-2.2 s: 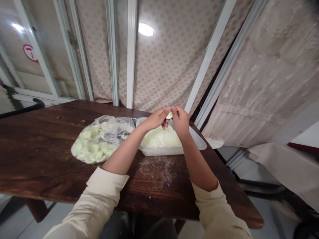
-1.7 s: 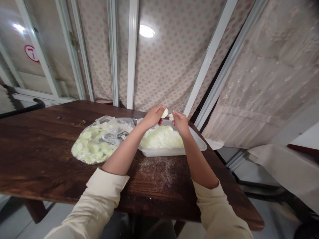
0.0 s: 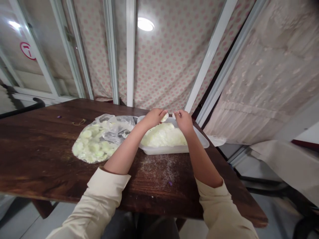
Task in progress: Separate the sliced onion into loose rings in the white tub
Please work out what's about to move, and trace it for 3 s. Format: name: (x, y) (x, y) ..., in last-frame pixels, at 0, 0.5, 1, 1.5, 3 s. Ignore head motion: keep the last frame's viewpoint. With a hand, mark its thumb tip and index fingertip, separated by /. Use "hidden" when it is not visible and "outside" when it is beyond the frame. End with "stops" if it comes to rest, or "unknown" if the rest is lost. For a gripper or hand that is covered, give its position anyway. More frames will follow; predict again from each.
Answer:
pale onion slice: (165, 118) (167, 117) (170, 117) (170, 115) (171, 113)
left hand: (169, 111)/(163, 119) (170, 107)/(170, 118) stops

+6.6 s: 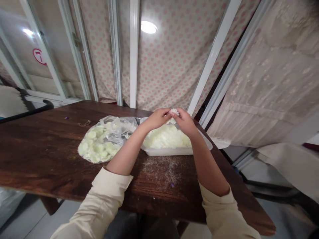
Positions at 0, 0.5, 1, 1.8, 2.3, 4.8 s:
pale onion slice: (173, 114) (166, 118) (170, 118) (176, 118) (175, 119) (170, 114)
left hand: (173, 114)/(168, 119) (169, 112)/(168, 115) (171, 109)/(171, 112) (175, 113)/(172, 120) stops
right hand: (172, 113)/(173, 116) (176, 114)/(178, 119) (171, 111)/(171, 117) (179, 112)/(180, 117) (178, 110)/(181, 119) unknown

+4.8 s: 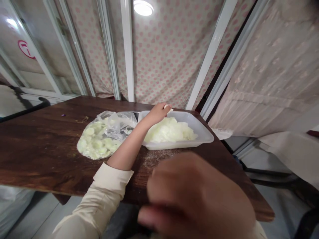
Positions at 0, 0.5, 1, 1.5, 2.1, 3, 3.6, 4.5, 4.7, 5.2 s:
pale onion slice: (168, 108) (170, 110) (171, 108) (169, 106) (174, 106) (175, 106) (170, 106) (167, 107) (170, 105) (171, 109)
left hand: (172, 106)/(169, 113) (173, 98)/(174, 111) (172, 101)/(171, 109) (170, 97)/(170, 104) (174, 103)/(172, 110) (172, 100)/(172, 110) (173, 101)/(172, 108) (167, 97)/(168, 111) (172, 101)/(171, 109) (173, 101)/(168, 112)

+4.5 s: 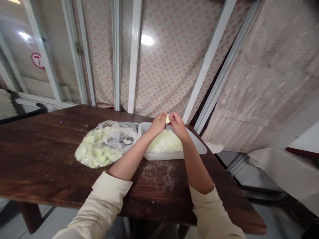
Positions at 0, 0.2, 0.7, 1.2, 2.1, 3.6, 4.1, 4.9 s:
pale onion slice: (167, 119) (169, 118) (171, 121) (171, 121) (173, 120) (175, 122) (175, 123) (173, 119)
left hand: (168, 111)/(168, 123) (172, 115)/(170, 122) (172, 115)/(168, 124) (174, 115)/(171, 124) (174, 119)/(174, 122) (175, 122)/(175, 126) (177, 124)/(176, 127) (175, 118)/(172, 125)
right hand: (169, 115)/(170, 120) (171, 114)/(171, 121) (174, 114)/(173, 120) (177, 113)/(173, 119) (175, 117)/(179, 121) unknown

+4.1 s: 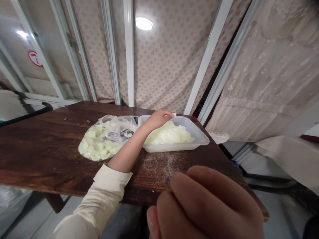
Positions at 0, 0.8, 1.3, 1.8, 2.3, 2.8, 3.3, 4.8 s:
pale onion slice: (173, 114) (170, 109) (168, 109) (170, 112) (171, 112) (169, 111) stops
left hand: (175, 115)/(175, 118) (171, 109)/(170, 117) (172, 107)/(168, 113) (175, 104)/(172, 112) (174, 109)/(169, 116) (170, 109)/(167, 115) stops

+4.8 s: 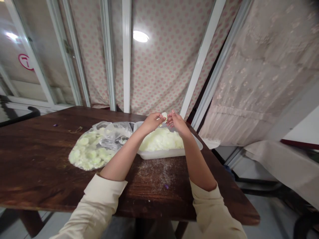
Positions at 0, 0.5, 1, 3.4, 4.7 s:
pale onion slice: (164, 117) (165, 120) (165, 118) (166, 126) (159, 144)
left hand: (166, 117)/(162, 122) (168, 117)/(161, 123) (166, 117)/(163, 120) (167, 124)/(165, 130) (161, 139)/(160, 145)

